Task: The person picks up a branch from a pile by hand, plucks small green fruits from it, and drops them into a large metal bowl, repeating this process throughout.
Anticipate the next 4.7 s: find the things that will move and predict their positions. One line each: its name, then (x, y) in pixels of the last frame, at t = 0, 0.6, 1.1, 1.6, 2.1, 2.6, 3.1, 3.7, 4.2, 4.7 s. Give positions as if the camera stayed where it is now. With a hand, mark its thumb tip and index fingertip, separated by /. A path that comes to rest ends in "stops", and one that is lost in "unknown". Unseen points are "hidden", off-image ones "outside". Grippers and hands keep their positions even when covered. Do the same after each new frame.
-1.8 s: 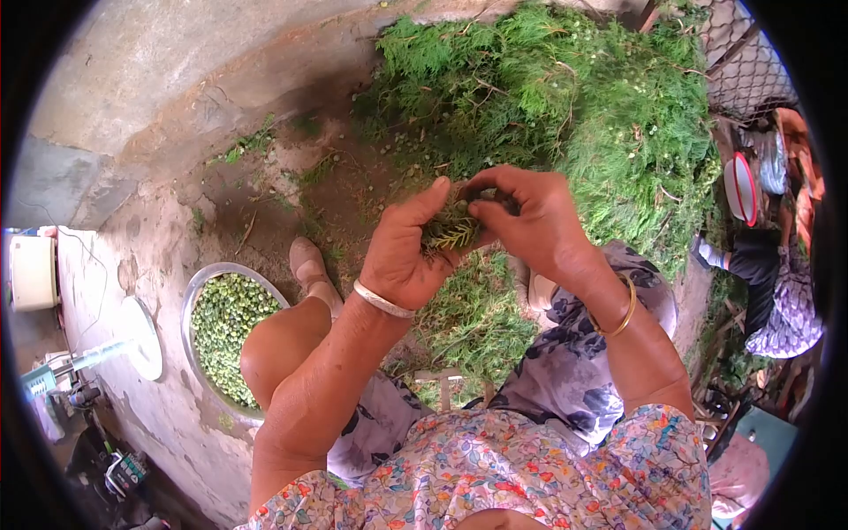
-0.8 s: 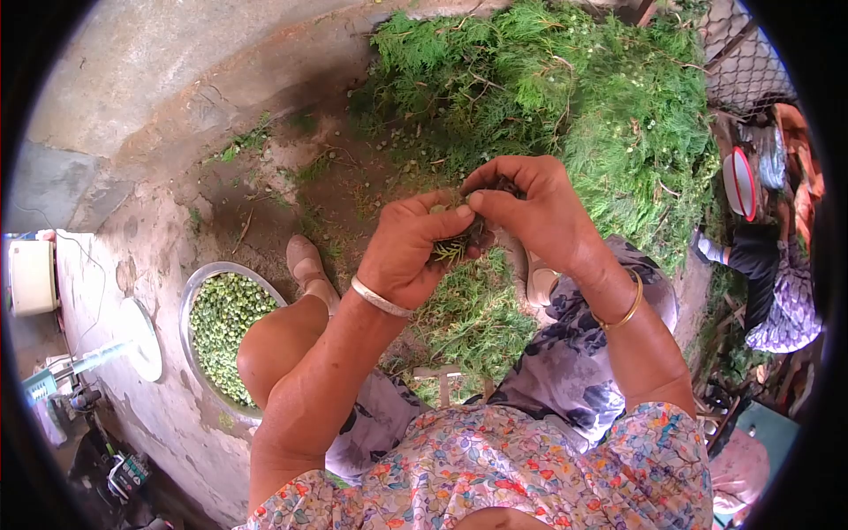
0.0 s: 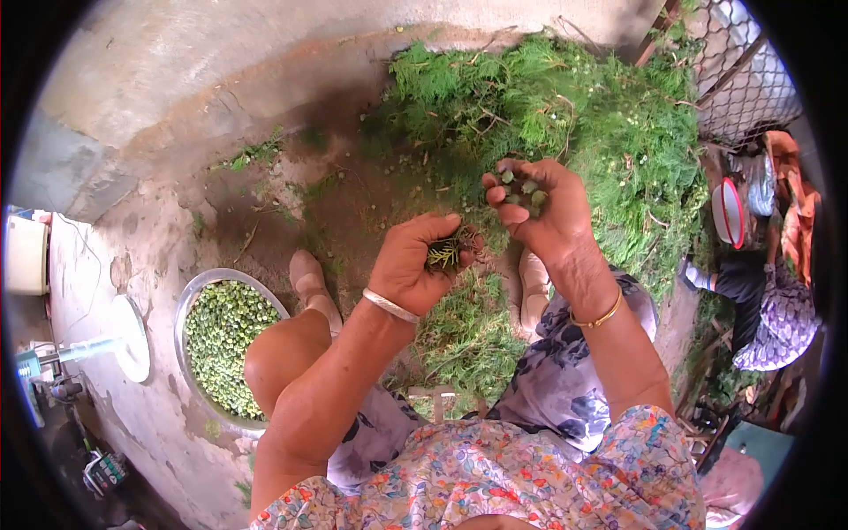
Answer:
small bunch of cypress sprigs: (444, 253) hidden hidden (415, 246) (456, 235) (436, 230) (447, 241) (445, 251) (455, 272) (468, 269)
handful of small green fruits: (522, 191) (167, 353) hidden hidden hidden hidden hidden hidden hidden hidden
left hand: (451, 217)/(456, 218) (383, 182)/(388, 176) (303, 191)/(316, 180) (392, 205)/(429, 208) (438, 202)/(469, 214) (407, 193)/(443, 203) (430, 201)/(462, 205) (449, 223)/(455, 218) (479, 245)/(476, 245) (484, 248)/(482, 245)
right hand: (525, 158)/(510, 167) (122, 327)/(141, 301) (122, 358)/(142, 327) (440, 252)/(440, 224) (496, 213)/(495, 207) (509, 238)/(501, 228) (477, 236)/(477, 222) (500, 213)/(497, 210) (482, 239)/(480, 229) (480, 232)/(479, 238)

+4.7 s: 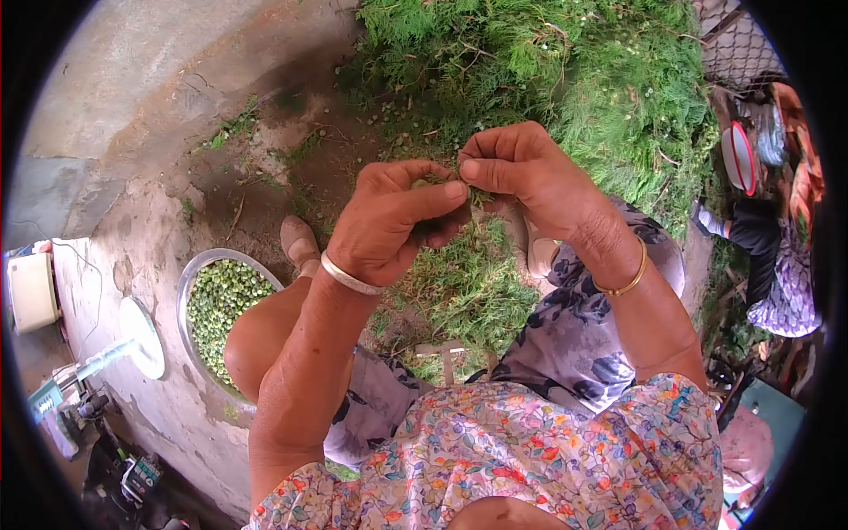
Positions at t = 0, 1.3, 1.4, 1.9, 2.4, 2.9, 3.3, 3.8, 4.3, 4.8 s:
small bunch of cypress sprigs: (448, 216) (445, 218) (451, 229) (434, 185) (431, 191) (432, 193) (430, 196) (435, 207) stops
left hand: (463, 189)/(463, 185) (424, 138)/(472, 182) (436, 143)/(484, 189) (367, 127)/(465, 147) (372, 124)/(466, 141) (392, 130)/(475, 138) (383, 131)/(458, 147) (391, 132)/(471, 155) (383, 133)/(459, 147) (375, 133)/(454, 151)
right hand: (458, 169)/(459, 178) (468, 179)/(460, 171) (460, 192)/(456, 191) (501, 138)/(485, 135) (491, 148)/(485, 152) (493, 133)/(466, 145) (501, 135)/(480, 141) (461, 183)/(460, 170) (486, 138)/(466, 145) (456, 179)/(469, 185)

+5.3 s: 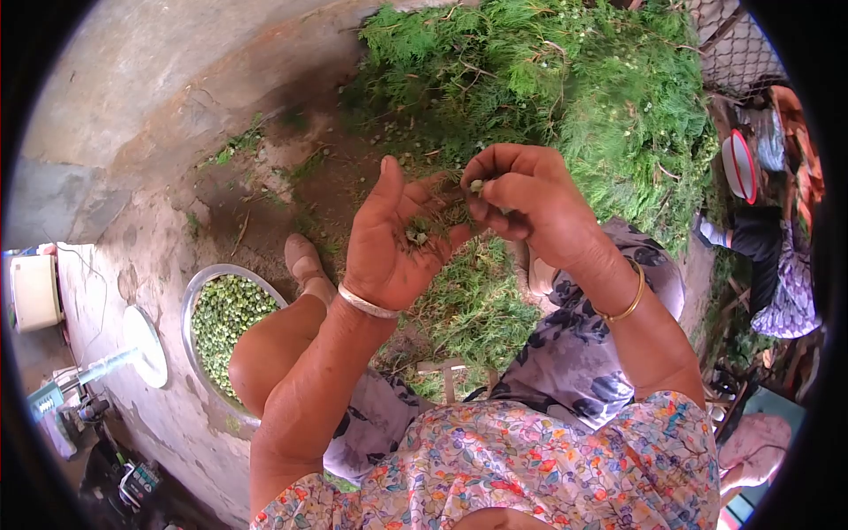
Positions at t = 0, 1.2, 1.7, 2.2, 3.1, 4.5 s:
small bunch of cypress sprigs: (428, 228) (443, 230) (444, 211) (448, 220) hidden hidden
handful of small green fruits: (477, 188) hidden hidden hidden hidden (479, 216)
left hand: (381, 159)/(461, 179) (436, 195)/(456, 202) (387, 161)/(453, 175) (405, 160)/(468, 183) (412, 164)/(459, 185) (453, 216)/(464, 196)
right hand: (488, 188)/(473, 194) (470, 188)/(467, 199) (480, 178)/(484, 183) (472, 205)/(468, 204) (452, 237)/(447, 224) (485, 170)/(472, 182)

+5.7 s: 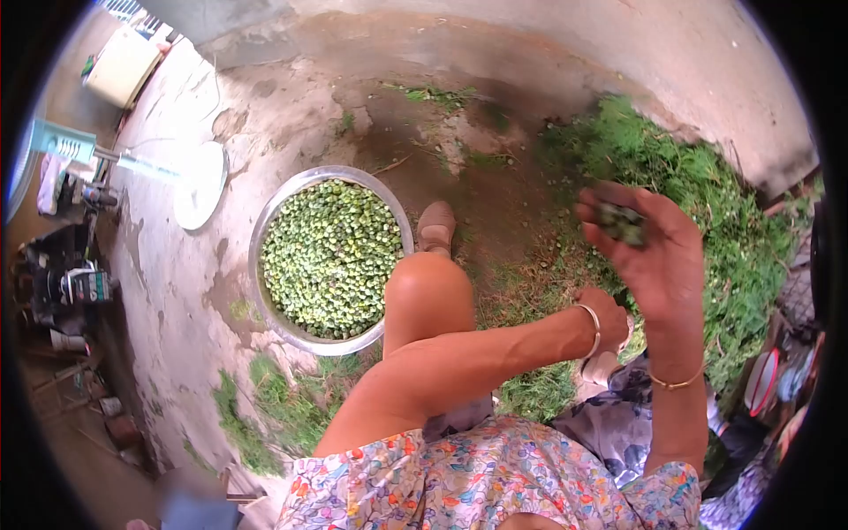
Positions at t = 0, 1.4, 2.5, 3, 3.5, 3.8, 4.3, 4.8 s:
handful of small green fruits: hidden hidden hidden (529, 223) (533, 251) (535, 268) (508, 257) hidden
left hand: (607, 333)/(607, 331) (470, 226)/(463, 219) (523, 206)/(523, 200) (534, 230)/(533, 228) (535, 263)/(535, 259) (539, 272)/(538, 267) (517, 262)/(514, 256) (527, 264)/(526, 261)
right hand: (648, 189)/(605, 187) (711, 270)/(694, 282) (693, 268)/(674, 280) (700, 277)/(680, 287) (703, 281)/(685, 298) stops

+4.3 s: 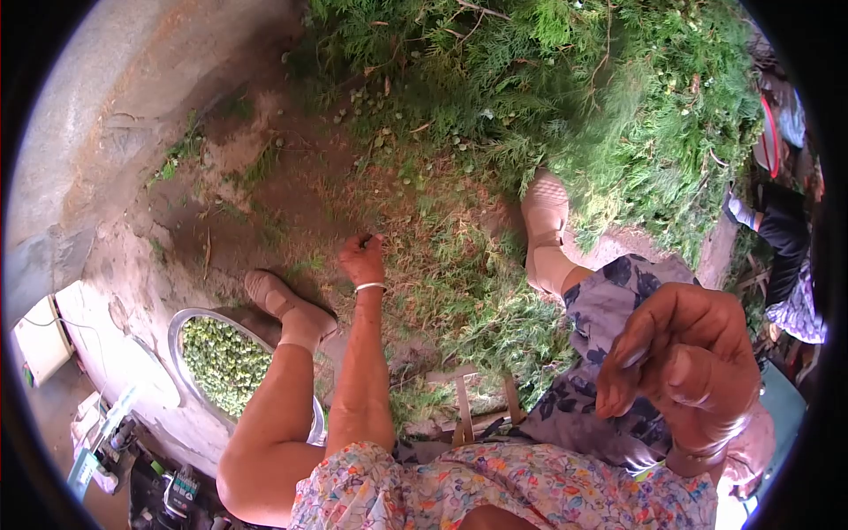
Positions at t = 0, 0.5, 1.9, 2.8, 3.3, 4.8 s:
handful of small green fruits: (364, 242) hidden hidden (414, 237) (527, 258) hidden
left hand: (378, 238)/(371, 234) (387, 237)/(384, 234) (409, 231)/(405, 227) (419, 222)/(422, 213) (540, 250)/(531, 218) (308, 245)/(295, 209)
right hand: (675, 356)/(629, 353) (672, 357)/(629, 352) (683, 354)/(635, 348) (612, 460)/(576, 437) (626, 342)/(645, 299) (675, 386)/(694, 350)

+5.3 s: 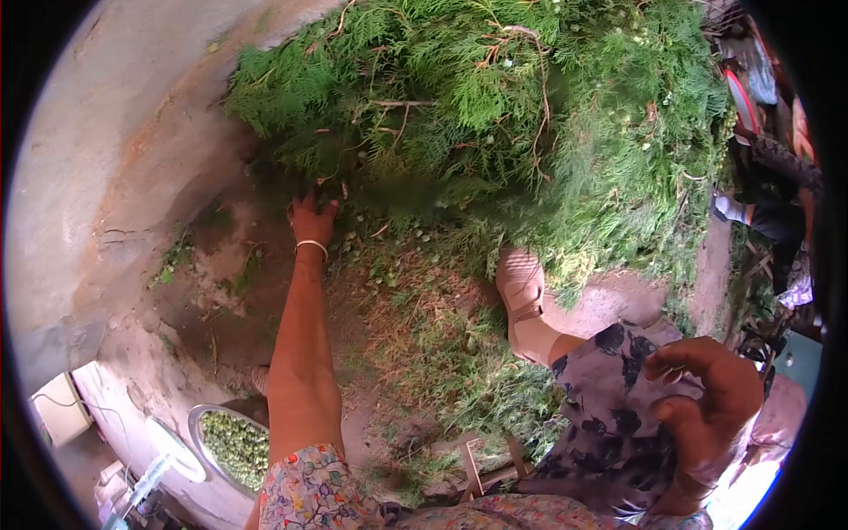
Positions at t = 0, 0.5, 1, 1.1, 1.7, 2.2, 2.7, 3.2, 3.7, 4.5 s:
clump of cypress sprigs and twigs: hidden hidden hidden hidden (387, 296) (387, 296) (419, 276) (369, 367) hidden hidden
left hand: (337, 206)/(315, 188) (385, 262)/(369, 245) (400, 290)/(391, 272) (408, 287)/(399, 264) (401, 300)/(382, 280) (438, 275)/(411, 256) (455, 270)/(430, 247) (383, 290)/(371, 278) (269, 504)/(305, 510) outside
right hand: (660, 402)/(670, 355) (632, 428)/(654, 373) (618, 444)/(646, 384) (615, 447)/(644, 387) (597, 462)/(632, 399) (570, 465)/(611, 399) (572, 470)/(610, 405) (570, 481)/(597, 435) outside/(464, 525) outside

